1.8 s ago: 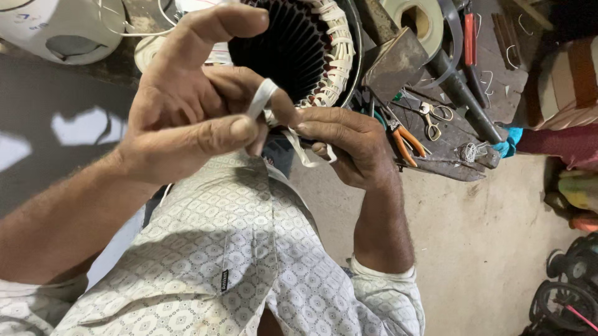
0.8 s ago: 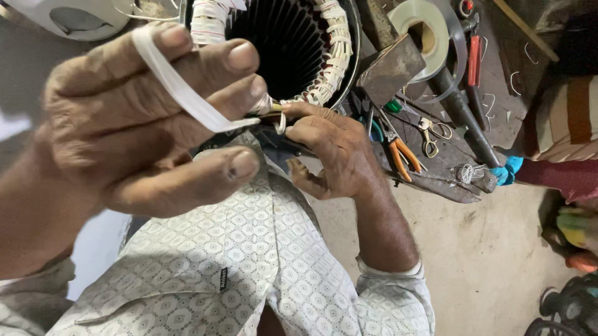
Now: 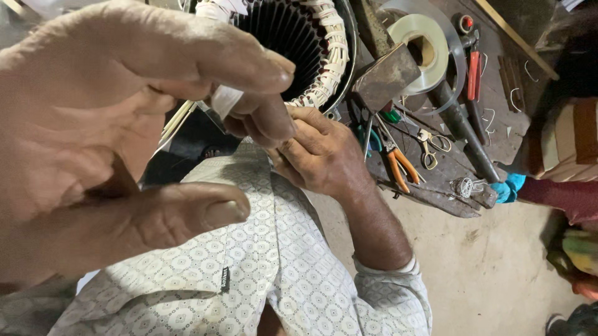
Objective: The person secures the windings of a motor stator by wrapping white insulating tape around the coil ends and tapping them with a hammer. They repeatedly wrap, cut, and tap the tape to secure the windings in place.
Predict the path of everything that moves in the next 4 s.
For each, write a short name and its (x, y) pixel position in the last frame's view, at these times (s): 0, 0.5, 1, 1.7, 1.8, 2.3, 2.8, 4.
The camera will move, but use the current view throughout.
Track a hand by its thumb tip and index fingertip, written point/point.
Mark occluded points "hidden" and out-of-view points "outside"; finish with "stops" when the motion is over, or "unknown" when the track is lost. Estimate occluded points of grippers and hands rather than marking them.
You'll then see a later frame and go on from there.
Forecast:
white binding tape strip: (225, 100) (265, 194) (291, 190) (294, 115) (291, 114) (264, 101) (261, 87) (280, 181)
small red-tipped metal hammer: (368, 131) (368, 131) (368, 131) (382, 142) (395, 134) (330, 209) (327, 184) (397, 82)
left hand: (238, 193)/(254, 75) outside/(276, 306) (286, 160)/(310, 142) (263, 63)/(271, 67) (257, 63)/(265, 67) (244, 65)/(250, 68) (274, 75)/(282, 76) (257, 238)/(255, 222)
right hand: (271, 147)/(271, 123) (269, 146)/(275, 131) (293, 229)/(292, 207) (376, 149)/(384, 148) (384, 155)/(391, 157) (320, 224)/(310, 222) (330, 209)/(324, 209) (407, 125)/(405, 133)

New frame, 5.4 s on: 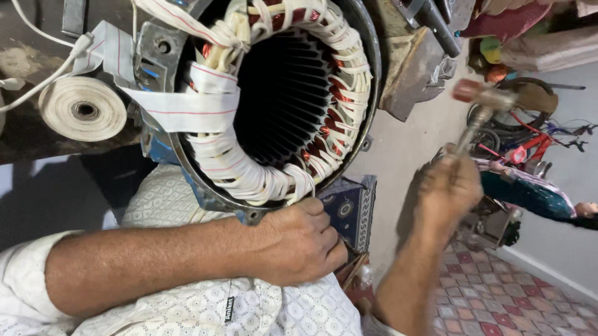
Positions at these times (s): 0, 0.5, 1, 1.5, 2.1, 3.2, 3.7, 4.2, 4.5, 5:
white binding tape strip: (306, 187) (299, 175) (294, 175) (295, 183) (297, 177) (306, 175) (309, 169) (305, 171) (305, 173) (301, 171)
small red-tipped metal hammer: (475, 119) (357, 90) (391, 157) (381, 92) (351, 116) stops
teal-handled pliers: (356, 83) (356, 83) (356, 83) (356, 83) (346, 75) (376, 181) (378, 179) (399, 170) (446, 82) (357, 82)
left hand: (317, 266)/(316, 248) (318, 228)/(330, 226) (312, 210)/(324, 205) (319, 204)/(323, 202) (316, 211)/(331, 205) (322, 225)/(329, 220) (321, 230)/(330, 223) (325, 220)/(330, 213) (324, 218)/(335, 212) (322, 213)/(337, 205)
right hand: (448, 159)/(447, 151) (346, 87)/(355, 71) (362, 166)/(341, 156) (354, 86)/(360, 78) (342, 82)/(352, 61) (384, 173)/(410, 177) (378, 158)/(403, 168) (424, 133)/(436, 142) (472, 56)/(464, 85) (400, 112)/(413, 102)

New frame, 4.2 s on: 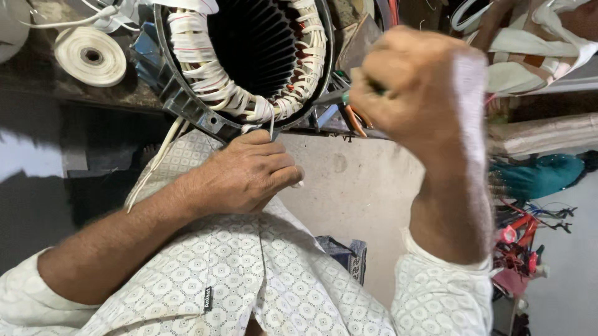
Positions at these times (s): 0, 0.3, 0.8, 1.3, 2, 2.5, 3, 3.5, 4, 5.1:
white binding tape strip: (272, 129) (270, 122) (266, 119) (275, 123) (272, 124) (303, 209) (281, 163) (288, 173) (282, 172) (306, 172)
teal-handled pliers: (345, 96) (401, 91) (329, 96) stops
left hand: (287, 182)/(294, 177) (286, 177)/(297, 171) (285, 173)/(300, 166) (287, 186)/(297, 178) (287, 185)/(297, 179) (337, 128)/(373, 115) (235, 88)/(229, 90) (232, 139)/(217, 140) (251, 81)/(232, 77) (270, 86)/(255, 116)
right hand: (364, 69)/(375, 80) (420, 75)/(418, 100) (353, 79)/(361, 65) (306, 95)/(292, 67) (294, 114)/(299, 96) (314, 104)/(299, 94) (319, 89)/(294, 85) (318, 102)/(292, 95) (310, 115)/(292, 101) (318, 127)/(302, 111)

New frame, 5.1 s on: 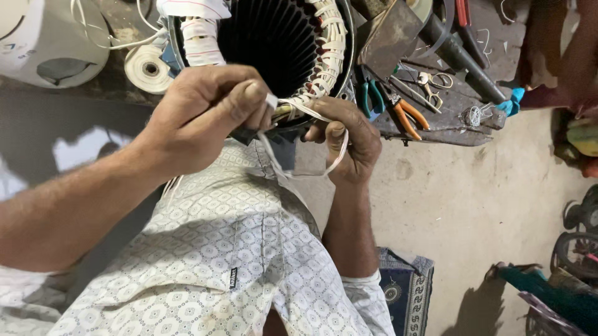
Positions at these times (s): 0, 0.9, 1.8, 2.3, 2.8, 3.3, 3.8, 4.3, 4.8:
white binding tape strip: (313, 175) (293, 118) (278, 119) (285, 129) (238, 107) (241, 107) (236, 105) (216, 83) (210, 79)
small red-tipped metal hammer: hidden hidden hidden hidden hidden (367, 86) (443, 92) (331, 158) (366, 185)
left hand: (258, 84)/(253, 116) (235, 103)/(200, 32) (255, 68)/(264, 27) (265, 77)/(263, 63) (250, 91)/(247, 96) (266, 79)/(255, 78) (268, 70)/(244, 71) (214, 34)/(216, 69) (205, 36)/(210, 74)
right hand: (335, 128)/(321, 110) (313, 103)/(294, 77) (274, 126)/(292, 98) (287, 131)/(286, 114) (322, 123)/(319, 120) (355, 92)/(360, 77) (405, 128)/(398, 120) (339, 184)/(338, 174) (352, 193)/(349, 184)

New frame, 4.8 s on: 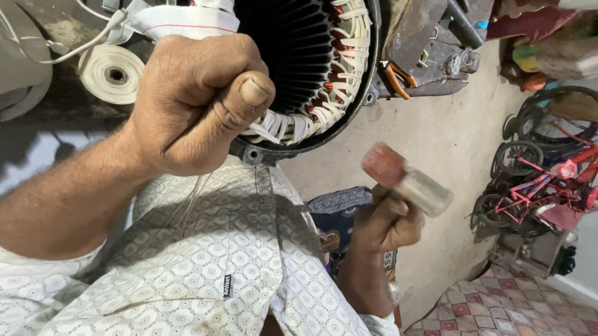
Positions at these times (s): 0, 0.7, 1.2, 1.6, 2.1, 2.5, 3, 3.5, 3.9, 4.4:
white binding tape strip: (262, 131) (299, 104) (299, 146) (296, 152) (296, 159) (296, 158) (294, 148) (322, 170) (291, 170) (282, 164)
small red-tipped metal hammer: (402, 185) (451, 156) (444, 140) (389, 32) (382, 36) (336, 82) (405, 80) (378, 111) stops
teal-handled pliers: hidden hidden hidden hidden hidden hidden hidden (360, 43) (423, 70) (384, 144)
left hand: (262, 91)/(250, 115) (371, 14)/(356, 27) (340, 196)/(315, 200) (321, 221)/(295, 212) (312, 235)/(290, 227) (312, 233)/(286, 225) (311, 208)/(293, 211) (319, 217)/(304, 212) (298, 222)/(282, 220) (270, 217)/(256, 218)
right hand: (382, 189)/(374, 176) (415, 149)/(394, 130) (399, 122)/(395, 100) (423, 98)/(420, 72) (415, 115)/(416, 85) (393, 129)/(396, 92) (392, 84)/(403, 70) (349, 51)/(362, 40) (433, 73)/(426, 62) (378, 160)/(383, 133)

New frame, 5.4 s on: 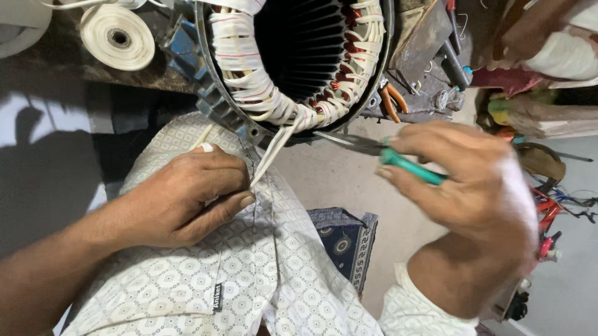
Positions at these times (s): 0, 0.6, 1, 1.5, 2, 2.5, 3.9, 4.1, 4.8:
white binding tape strip: (271, 154) (309, 189) (348, 198) (291, 163) (348, 146) (340, 136) (339, 144) (334, 141) (339, 164)
teal-handled pliers: (391, 156) (372, 74) (368, 83) stops
left hand: (249, 202)/(230, 206) (310, 272)/(297, 252) (350, 252)/(345, 236) outside/(404, 318) (284, 114)/(289, 82) (268, 94)/(277, 77) (284, 118)/(258, 88) (258, 86)/(254, 70) (261, 134)/(251, 125)
right hand: (379, 170)/(392, 154) (377, 68)/(389, 64) (320, 122)/(330, 99) (313, 58)/(309, 58) (324, 67)/(324, 68) (321, 72)/(326, 69) (314, 79)/(322, 77) (324, 76)/(329, 73) (324, 79)/(326, 76)

